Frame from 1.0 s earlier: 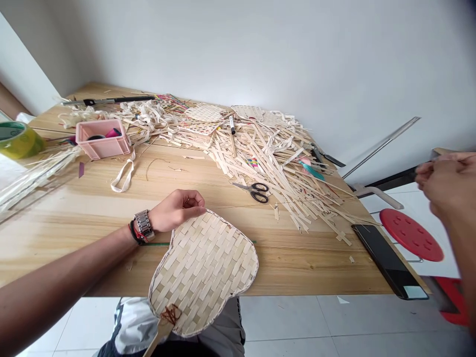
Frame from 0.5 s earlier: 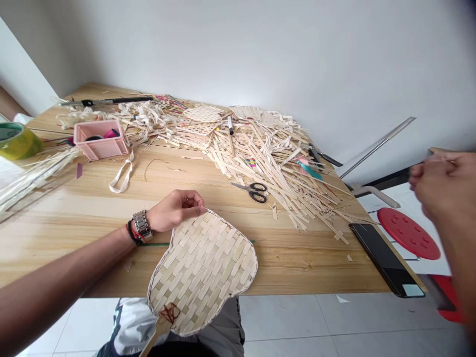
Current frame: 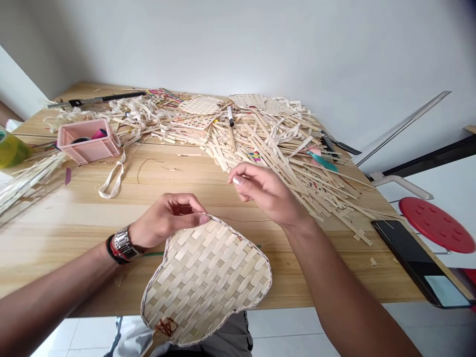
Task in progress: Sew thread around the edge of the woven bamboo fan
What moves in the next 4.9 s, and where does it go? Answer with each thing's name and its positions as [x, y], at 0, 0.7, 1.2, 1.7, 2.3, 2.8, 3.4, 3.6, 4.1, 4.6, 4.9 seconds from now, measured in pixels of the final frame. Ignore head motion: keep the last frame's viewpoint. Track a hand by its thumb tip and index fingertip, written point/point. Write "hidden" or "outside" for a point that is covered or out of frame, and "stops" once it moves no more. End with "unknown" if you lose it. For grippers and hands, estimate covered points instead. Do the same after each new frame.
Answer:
woven bamboo fan: [205, 281] [207, 278] [208, 278] [209, 281] [208, 275] [208, 276] [206, 275] [206, 277] [205, 273] [202, 271] [201, 270]
needle with thin brown thread: [237, 219] [212, 218] [209, 217] [208, 215] hidden hidden [207, 209] [201, 213] [217, 213] [271, 180] [270, 171]
left hand: [210, 219]/[200, 223] [209, 220]/[196, 224] [209, 221]/[199, 224] [209, 220]/[198, 224] [206, 214]/[195, 220] [207, 215]/[197, 221] [208, 211]/[197, 217] [207, 211]/[197, 217] [208, 212]/[197, 218] [203, 207]/[193, 213] [202, 207]/[193, 212]
right hand: [234, 180]/[232, 185] [213, 215]/[211, 218] [210, 217]/[212, 221] [210, 217]/[217, 221] [211, 213]/[214, 214] [211, 210]/[212, 214] [208, 213]/[205, 206] [204, 216]/[202, 211] [217, 212]/[220, 210] [292, 162]/[292, 171] [323, 147]/[317, 159]

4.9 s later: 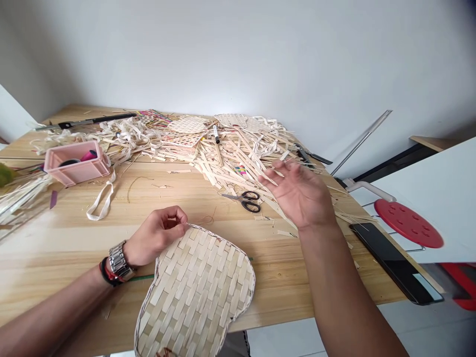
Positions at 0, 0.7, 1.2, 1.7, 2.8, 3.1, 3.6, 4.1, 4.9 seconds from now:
woven bamboo fan: [195, 291] [192, 297] [198, 303] [198, 297] [200, 301] [200, 302] [199, 303] [198, 303] [198, 298]
needle with thin brown thread: [253, 186] [273, 222] [285, 241] [230, 236] [200, 229] [199, 230] [198, 231] [196, 229] [191, 225]
left hand: [194, 224]/[185, 229] [192, 225]/[183, 228] [197, 227]/[190, 232] [194, 229]/[190, 232] [197, 231]/[191, 236] [197, 231]/[194, 238] [196, 231]/[191, 236] [196, 229]/[189, 236] [193, 227]/[187, 233]

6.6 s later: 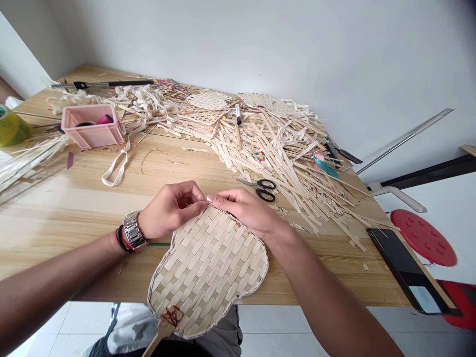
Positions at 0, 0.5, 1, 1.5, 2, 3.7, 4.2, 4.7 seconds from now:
woven bamboo fan: [207, 269] [205, 269] [200, 274] [200, 275] [201, 275] [193, 274] [199, 271] [200, 266]
needle with thin brown thread: [207, 201] [208, 202] [219, 202] [239, 191] [237, 197] hidden [267, 217] [267, 217]
right hand: [207, 200]/[213, 214] [207, 202]/[212, 208] [216, 188]/[221, 191] [276, 154]/[283, 160] [298, 148]/[305, 156] unknown

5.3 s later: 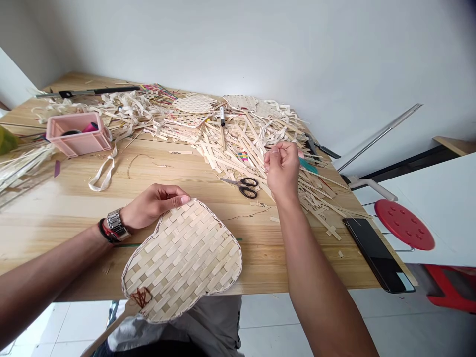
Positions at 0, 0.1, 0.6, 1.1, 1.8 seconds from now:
needle with thin brown thread: [249, 214] [249, 214] [236, 216] [235, 215] [247, 218]
left hand: [192, 200]/[190, 209] [191, 201]/[190, 209] [192, 204]/[189, 210] [198, 210]/[195, 213] [197, 207]/[194, 209]
right hand: [272, 146]/[274, 150] [269, 147]/[272, 150] [216, 178]/[215, 179] [216, 180]/[218, 183] [243, 181]/[249, 190]

